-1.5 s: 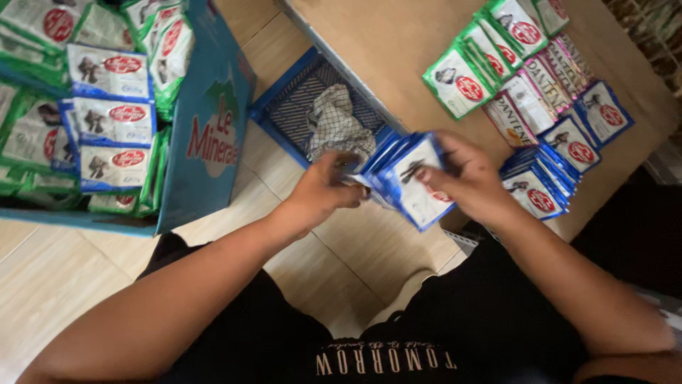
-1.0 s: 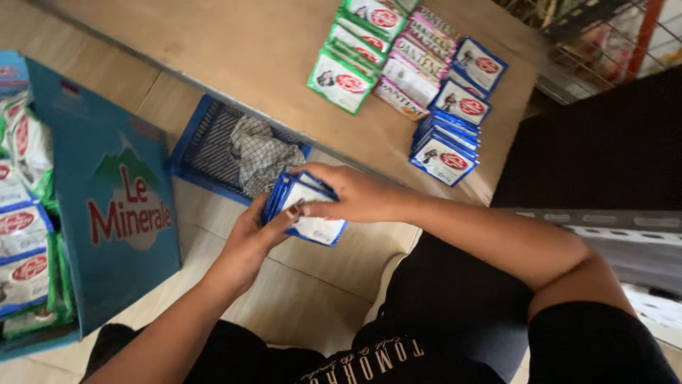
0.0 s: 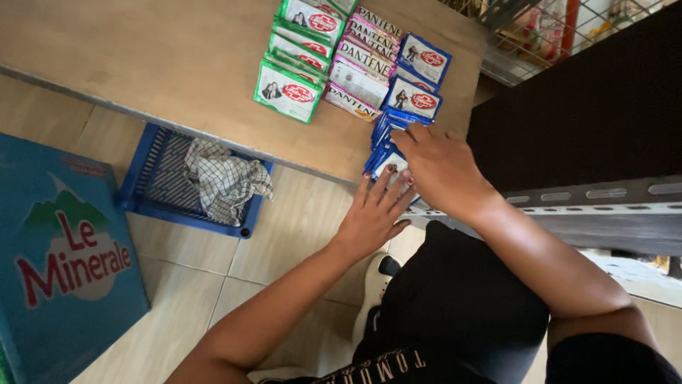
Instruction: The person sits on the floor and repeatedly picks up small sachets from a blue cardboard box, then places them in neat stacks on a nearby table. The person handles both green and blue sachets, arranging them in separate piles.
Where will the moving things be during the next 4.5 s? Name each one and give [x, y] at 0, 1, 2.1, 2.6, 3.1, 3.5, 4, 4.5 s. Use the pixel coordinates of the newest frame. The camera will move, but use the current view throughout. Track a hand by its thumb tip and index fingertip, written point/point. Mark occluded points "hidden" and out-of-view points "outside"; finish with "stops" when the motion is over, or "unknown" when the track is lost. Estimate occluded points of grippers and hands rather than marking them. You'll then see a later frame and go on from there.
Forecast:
blue Lifebuoy sachet strip: [388, 166] [415, 130] [407, 139] stops
blue Lifebuoy sachet strip: outside outside outside outside [179, 206] [238, 210] [234, 221] [247, 228]
left hand: [407, 224]/[413, 187] [419, 183]/[424, 139] outside outside [135, 242]/[110, 220] [204, 216]/[210, 201] [201, 215]/[208, 207] [225, 221]/[229, 215]
right hand: [408, 177]/[396, 139] [416, 192]/[403, 167] [289, 272]/[248, 248] [267, 267]/[237, 247] [240, 217]/[213, 159] [264, 201]/[247, 165] [261, 198]/[252, 152] [256, 225]/[240, 194]

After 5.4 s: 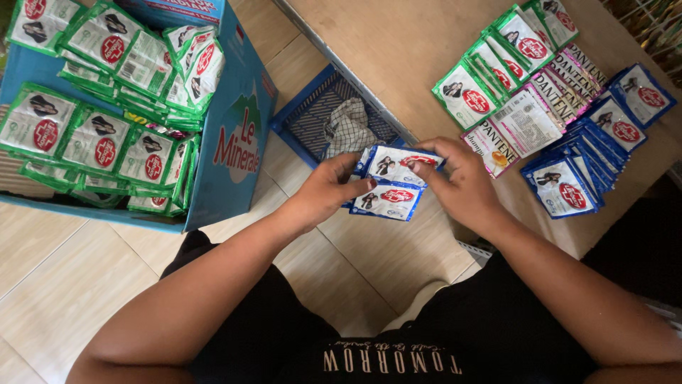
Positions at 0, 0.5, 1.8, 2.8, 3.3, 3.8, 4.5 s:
blue Lifebuoy sachet strip: [394, 181] [394, 177] [393, 176] [380, 171] [478, 195] [529, 201] [537, 198]
left hand: [372, 185]/[376, 171] [382, 193]/[359, 146] [365, 170]/[373, 161] [370, 178]/[357, 149] [397, 217]/[395, 172] [399, 229]/[399, 198] [397, 228]/[397, 198]
right hand: [414, 166]/[418, 152] [416, 161]/[411, 157] [412, 171]/[414, 150] [418, 184]/[408, 150] [484, 213]/[490, 189] [531, 213]/[550, 191] [532, 224]/[561, 181]

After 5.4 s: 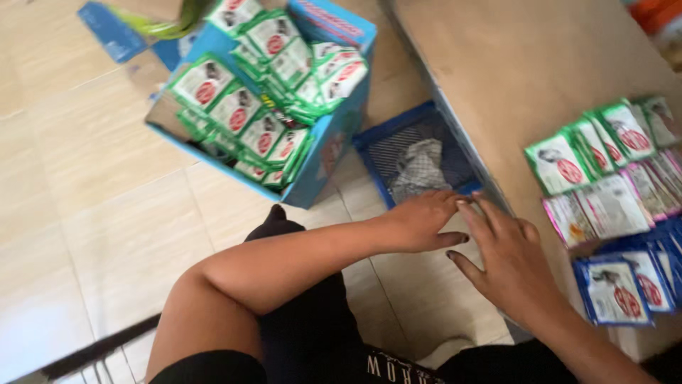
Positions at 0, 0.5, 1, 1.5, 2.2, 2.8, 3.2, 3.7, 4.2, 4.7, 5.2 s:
green Lifebuoy sachet strip: [338, 75] [344, 60] [373, 75] [449, 237] [505, 225] [472, 217] [480, 218] [492, 215] [482, 214] [507, 217] [474, 219]
left hand: [461, 241]/[464, 200] [359, 98]/[335, 57] [389, 111]/[381, 107] [458, 214]/[449, 212] [464, 252]/[465, 257] [458, 199]/[466, 200] [470, 241]/[468, 203] [443, 191]/[456, 201] [469, 220]/[472, 195] [446, 215]/[456, 210] [469, 221]/[470, 200]
right hand: [454, 258]/[466, 202] [461, 249]/[482, 194] [462, 244]/[485, 188] [451, 250]/[449, 229] [543, 211]/[551, 191] [495, 224]/[509, 192] [497, 228]/[502, 206] [521, 217]/[537, 187] [494, 224]/[503, 199] [532, 225]/[541, 204] [486, 235]/[517, 188]

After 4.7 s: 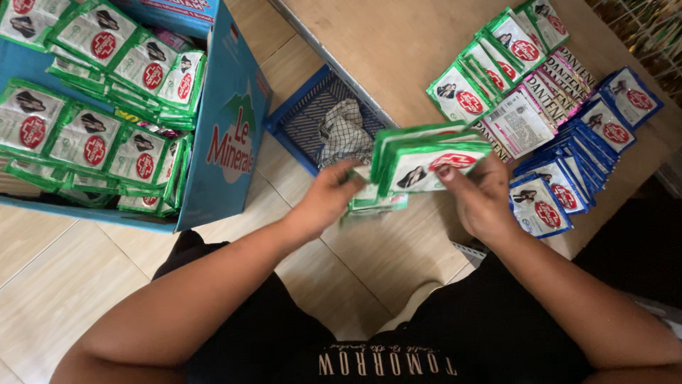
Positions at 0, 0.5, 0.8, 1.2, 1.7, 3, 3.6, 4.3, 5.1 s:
green Lifebuoy sachet strip: [424, 163] [392, 178] [407, 171] [391, 177] [381, 190] [442, 98] [451, 81] [445, 90] [440, 91]
left hand: [366, 181]/[376, 172] [381, 185]/[380, 160] [381, 210]/[380, 168] [345, 171]/[357, 152] [376, 210]/[367, 164] [379, 191]/[375, 166] [373, 192]/[369, 168] stops
right hand: [442, 169]/[445, 143] [402, 194]/[419, 134] [417, 185]/[434, 142] [411, 188]/[430, 137] [387, 215]/[391, 152] [428, 135]/[421, 107] [442, 116]/[436, 84] [452, 106]/[447, 84] [444, 113]/[448, 82]

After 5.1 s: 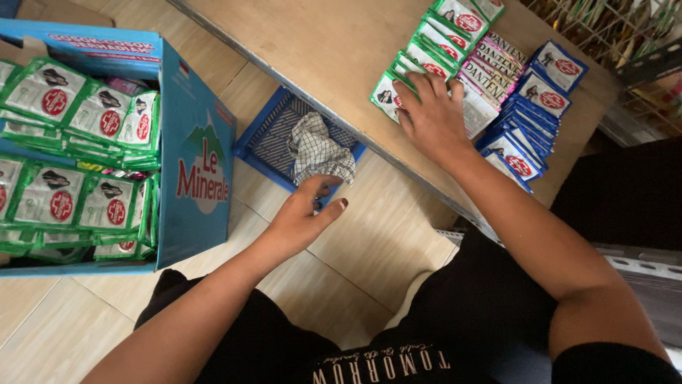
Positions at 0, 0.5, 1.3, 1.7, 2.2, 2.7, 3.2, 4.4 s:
long green Lifebuoy sachet strip: [53, 196] [53, 196] [53, 196] [53, 196] [53, 196] [45, 193] [66, 208] [285, 217]
left hand: [344, 205]/[338, 183] [345, 201]/[341, 177] [342, 202]/[338, 181] [344, 196]/[337, 174] [183, 175]/[125, 161] [166, 190]/[145, 188] [139, 179]/[117, 169] [325, 193]/[327, 182]
right hand: [400, 114]/[397, 84] [412, 100]/[416, 82] [399, 109]/[404, 80] [384, 128]/[380, 96] [347, 195]/[324, 163] [342, 197]/[317, 171] [342, 196]/[317, 168] [366, 163]/[362, 149]

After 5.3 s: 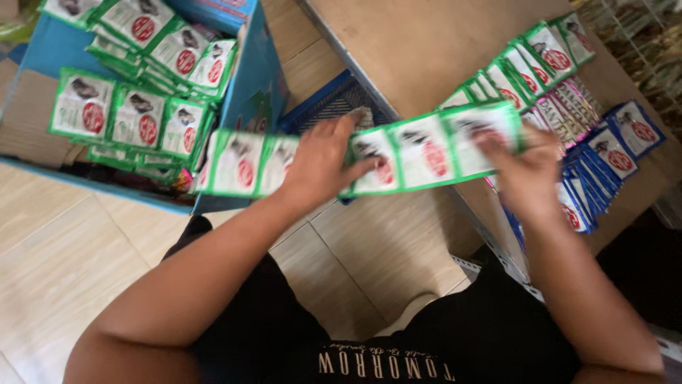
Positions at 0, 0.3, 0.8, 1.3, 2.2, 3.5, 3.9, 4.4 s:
long green Lifebuoy sachet strip: [368, 158] [398, 134] [446, 164] [432, 191] [403, 191] [392, 192] [410, 183] [409, 193]
left hand: [378, 161]/[358, 118] [345, 145]/[315, 120] [388, 200]/[379, 186] [394, 217]/[398, 199] [383, 188]/[388, 181] [385, 174]/[395, 162] [390, 181]/[392, 149] [374, 183]/[386, 180]
right hand: [480, 140]/[478, 127] [556, 104]/[562, 104] [523, 125]/[524, 117] [448, 175]/[441, 160] [414, 199]/[411, 161] [409, 205]/[397, 161] [427, 185]/[430, 146] [434, 183]/[425, 148]

